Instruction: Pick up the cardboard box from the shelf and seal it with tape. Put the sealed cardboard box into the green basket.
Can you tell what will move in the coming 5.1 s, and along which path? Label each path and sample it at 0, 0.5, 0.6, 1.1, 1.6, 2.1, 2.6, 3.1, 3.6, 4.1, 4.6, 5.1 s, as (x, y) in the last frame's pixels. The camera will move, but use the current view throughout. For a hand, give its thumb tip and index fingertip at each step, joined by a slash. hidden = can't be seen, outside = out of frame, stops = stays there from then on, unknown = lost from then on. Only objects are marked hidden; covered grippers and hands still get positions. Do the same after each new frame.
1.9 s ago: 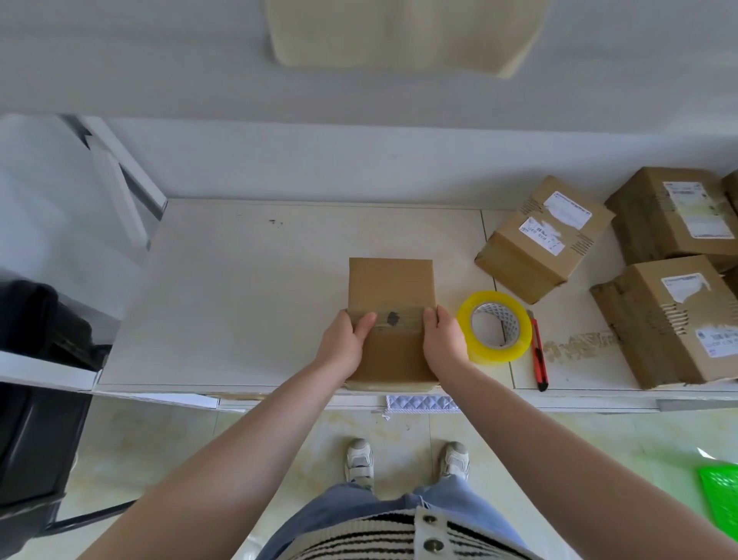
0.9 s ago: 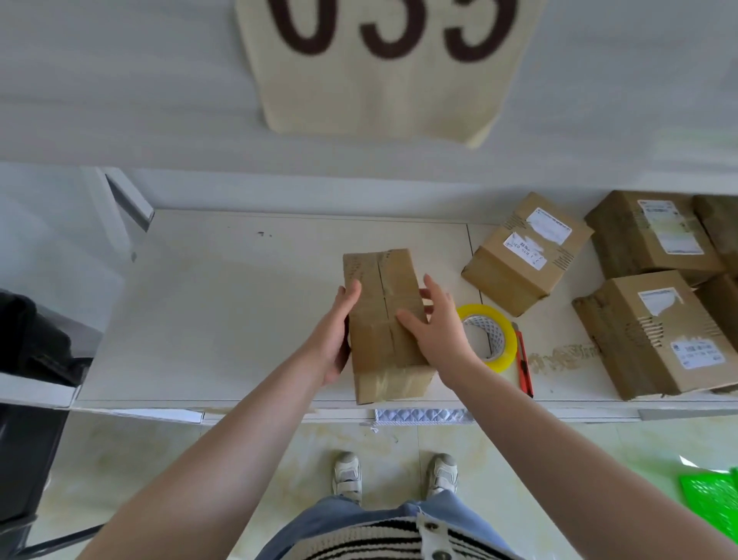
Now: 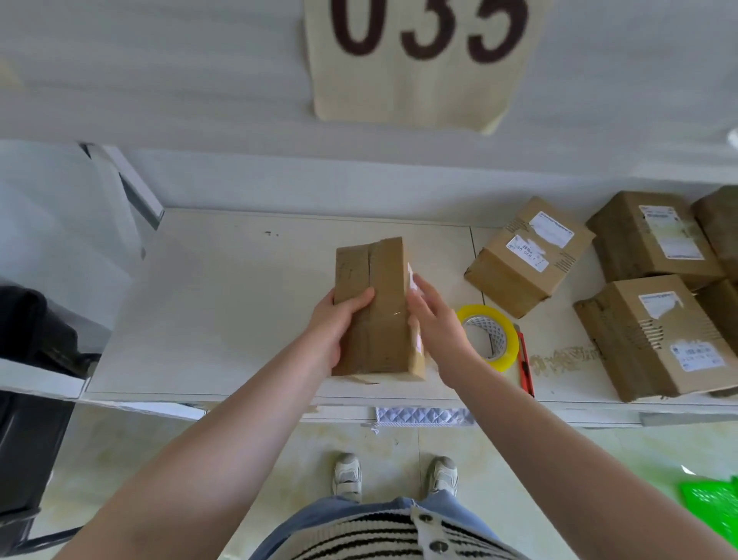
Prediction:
cardboard box with torn barcode label: (377, 309) (419, 298) (443, 303) (710, 450) outside outside outside outside outside outside outside outside
left hand: (378, 291)/(368, 290) (356, 268)/(358, 267) (414, 275)/(423, 279) (678, 410)/(670, 408) outside outside outside outside outside outside outside outside
right hand: (406, 290)/(413, 275) (446, 284)/(440, 279) (473, 288)/(470, 282) outside/(725, 443) outside outside outside outside outside outside outside outside

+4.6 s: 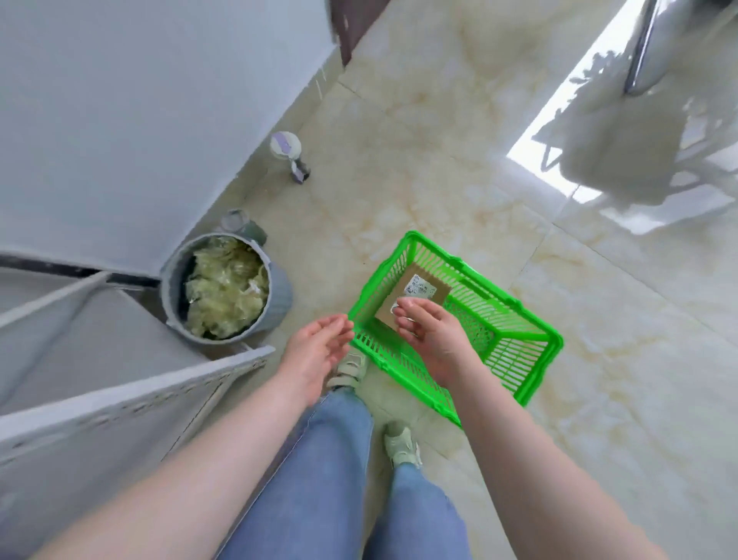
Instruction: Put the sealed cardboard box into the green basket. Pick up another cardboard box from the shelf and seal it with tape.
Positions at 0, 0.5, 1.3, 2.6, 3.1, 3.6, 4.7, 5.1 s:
left hand: (343, 324)/(345, 320) outside unknown
right hand: (399, 305)/(397, 306) outside unknown

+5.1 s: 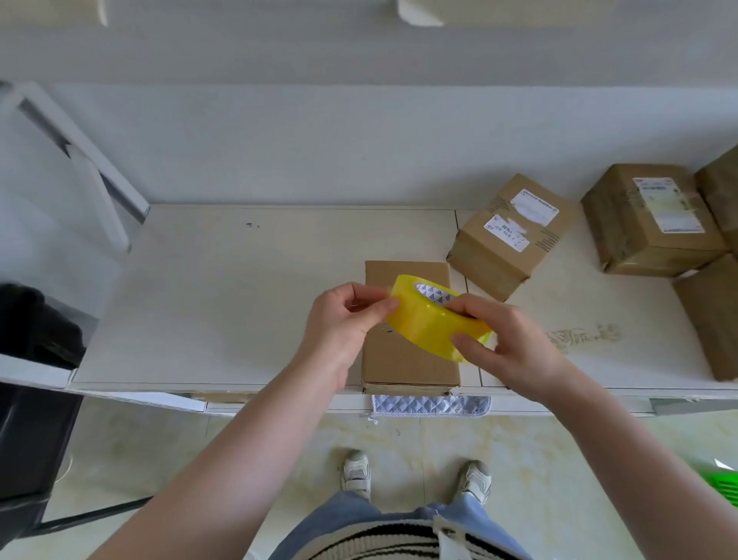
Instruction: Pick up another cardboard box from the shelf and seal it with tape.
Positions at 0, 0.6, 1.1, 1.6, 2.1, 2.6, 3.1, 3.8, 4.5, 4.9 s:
worn cardboard box with pink hole: (408, 335) (408, 335) (408, 335) (408, 335) (408, 335) (406, 325) (406, 328) (416, 328) (394, 329) (395, 328)
yellow tape roll: (439, 318) (440, 318) (471, 325) (462, 324) (462, 322) (462, 321) (458, 322) (507, 340) (474, 344) (473, 344)
left hand: (396, 300)/(388, 296) (359, 296)/(361, 300) (362, 290)/(344, 278) (351, 312)/(334, 310) (362, 309)/(349, 309) (360, 303)/(361, 316) (363, 304)/(360, 331) (367, 305)/(360, 332) (351, 309)/(341, 333) (390, 300)/(356, 259)
right hand: (453, 334)/(441, 320) (429, 301)/(432, 311) (435, 291)/(461, 305) (411, 284)/(464, 292) (412, 281)/(465, 288) (411, 279)/(462, 293) (406, 286)/(463, 290) (450, 312)/(500, 316) (424, 318)/(466, 323) (426, 317)/(465, 322)

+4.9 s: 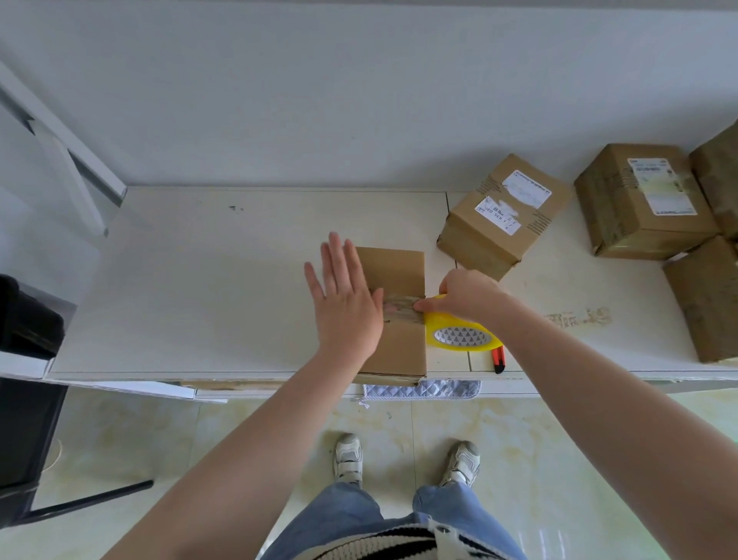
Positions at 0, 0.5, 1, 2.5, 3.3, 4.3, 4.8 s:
worn cardboard box with pink hole: (382, 314) (379, 312) (379, 313) (356, 314) (376, 316) (369, 299) (370, 299)
yellow tape roll: (462, 329) (462, 329) (462, 329) (438, 330) (427, 292) (443, 280) (453, 303)
left hand: (378, 284)/(343, 242) (411, 280)/(392, 236) (408, 275)/(391, 235) (408, 300)/(338, 239) (377, 278)/(360, 269) (333, 267)/(345, 272) (363, 268)/(334, 273)
right hand: (415, 302)/(455, 307) (413, 300)/(454, 309) (414, 302)/(453, 311) (397, 292)/(443, 310) (371, 264)/(426, 261) (378, 255)/(430, 247) (401, 277)/(448, 274)

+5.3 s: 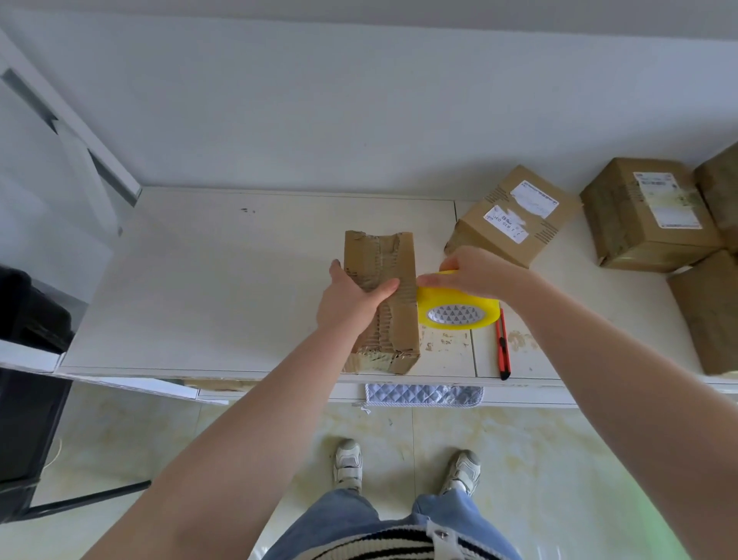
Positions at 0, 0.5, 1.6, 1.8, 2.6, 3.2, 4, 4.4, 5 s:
worn cardboard box with pink hole: (381, 303) (368, 300) (405, 304) (399, 305) (390, 307) (392, 306) (393, 306) (383, 306) (370, 306)
yellow tape roll: (458, 306) (462, 311) (469, 287) (447, 289) (478, 304) (474, 312) (453, 284) stops
left hand: (396, 278)/(336, 260) (379, 275)/(337, 263) (403, 289)/(363, 266) (391, 285)/(358, 279) (368, 291)/(367, 289) (393, 287)/(384, 289) (395, 266)/(357, 247) (383, 272)/(341, 257) (349, 274)/(345, 274)
right hand: (412, 277)/(453, 287) (409, 282)/(455, 298) (421, 258)/(467, 260) (390, 259)/(425, 254) (419, 282)/(463, 275) (420, 293)/(464, 294) (398, 244)/(449, 249) (398, 257)/(458, 249) (384, 267)/(442, 257)

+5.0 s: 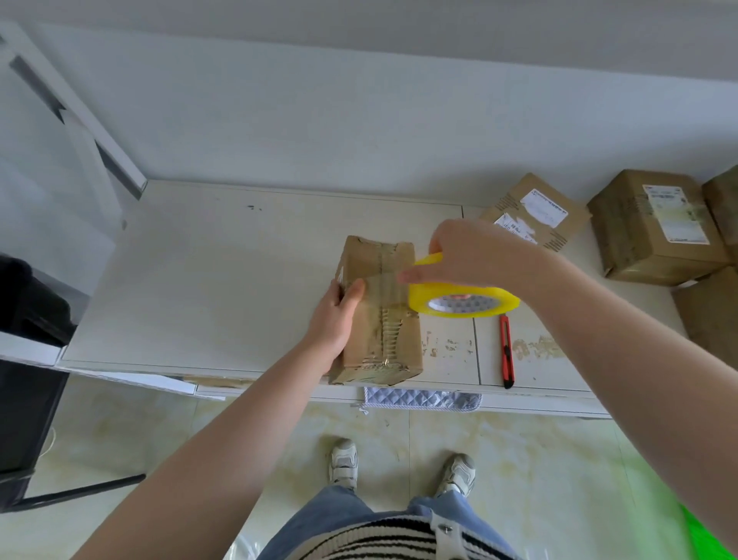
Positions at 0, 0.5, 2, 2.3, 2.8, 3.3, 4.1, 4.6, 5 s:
worn cardboard box with pink hole: (377, 311) (375, 314) (383, 314) (372, 313) (385, 316) (390, 319) (395, 319) (395, 319) (387, 315)
yellow tape roll: (462, 293) (455, 326) (454, 304) (452, 308) (453, 307) (452, 302) (479, 329) (477, 324) (469, 316)
left hand: (357, 278)/(352, 277) (351, 286)/(352, 289) (381, 281)/(340, 256) (354, 278)/(330, 264) (357, 286)/(356, 283) (358, 291)/(364, 295) (360, 292)/(334, 261) (428, 292)/(409, 249) (420, 288)/(401, 246)
right hand: (396, 274)/(455, 265) (405, 299)/(435, 305) (409, 266)/(458, 275) (412, 274)/(443, 289) (408, 268)/(452, 284) (401, 273)/(455, 275) (433, 298)/(468, 313) (431, 297)/(471, 311) (438, 288)/(475, 299)

